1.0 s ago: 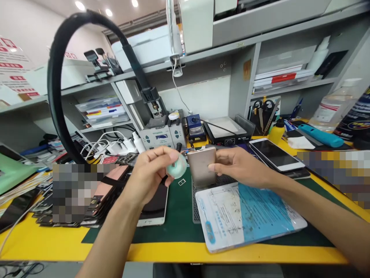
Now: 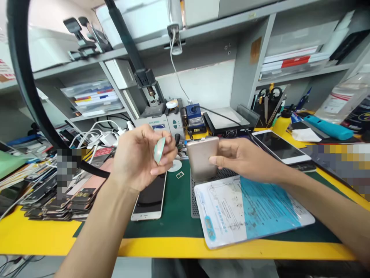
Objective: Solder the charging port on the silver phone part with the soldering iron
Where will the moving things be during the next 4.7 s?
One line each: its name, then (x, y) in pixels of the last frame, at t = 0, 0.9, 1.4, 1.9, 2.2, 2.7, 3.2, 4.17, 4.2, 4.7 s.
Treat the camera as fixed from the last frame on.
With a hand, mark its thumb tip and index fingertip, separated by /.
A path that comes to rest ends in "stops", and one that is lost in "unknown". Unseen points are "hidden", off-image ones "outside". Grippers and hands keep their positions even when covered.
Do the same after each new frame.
silver phone part: (203, 159) (210, 172) (210, 174) (210, 174) (210, 174) (211, 174) (210, 172) (208, 167) stops
green spool of desoldering wick: (160, 149) (158, 177) (164, 166) (161, 165) (160, 166) (160, 167) (160, 166) (168, 174) (168, 174) (173, 172)
left hand: (162, 138)/(166, 142) (183, 162)/(174, 171) (188, 161)/(180, 174) (187, 159)/(185, 170) (185, 156)/(185, 171) (182, 161)/(180, 175) (184, 160)/(180, 176) (188, 163)/(197, 162) (188, 162)/(197, 162) (192, 161)/(200, 163)
right hand: (209, 161)/(208, 163) (217, 172)/(216, 177) (218, 173)/(215, 178) (218, 174)/(215, 178) (217, 172)/(214, 177) (217, 172)/(212, 176) (218, 171)/(215, 176) (216, 169)/(221, 174) (217, 169)/(221, 174) (221, 170)/(220, 173)

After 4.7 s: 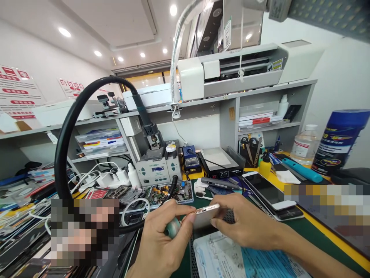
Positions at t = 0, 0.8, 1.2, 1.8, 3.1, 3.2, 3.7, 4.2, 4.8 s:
silver phone part: (205, 217) (202, 217) (200, 212) (201, 210) stops
green spool of desoldering wick: (173, 227) (174, 222) (173, 216) (173, 210) (172, 197) (172, 199) (175, 205) stops
black soldering iron: (209, 161) (191, 149) (234, 149) (234, 178) (231, 184) stops
left hand: (190, 214)/(198, 216) (189, 208)/(195, 211) (188, 203)/(193, 207) (187, 201)/(192, 200) (191, 186)/(189, 201) (192, 188)/(190, 203) (192, 191)/(189, 206) (192, 193)/(186, 208) (193, 192)/(185, 206)
right hand: (217, 220)/(216, 224) (183, 148)/(185, 145) (232, 145)/(229, 144) (222, 173)/(217, 174) (212, 187)/(210, 187) stops

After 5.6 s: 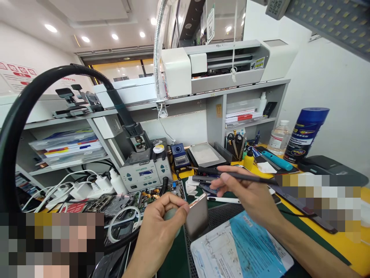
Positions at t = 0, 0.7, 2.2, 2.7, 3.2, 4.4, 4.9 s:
black soldering iron: (236, 175) (242, 178) (244, 180) stops
right hand: (222, 175)/(216, 171) (241, 172)/(239, 177) (239, 174)/(243, 182) stops

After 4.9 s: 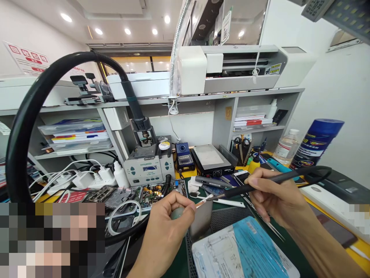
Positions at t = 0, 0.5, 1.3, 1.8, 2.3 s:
black soldering iron: (258, 185) (257, 183) (257, 183) (257, 182) (243, 195)
right hand: (249, 177)/(251, 186) (249, 176)/(254, 188) (250, 176)/(253, 186) (252, 174)/(254, 184) (219, 198)/(215, 181)

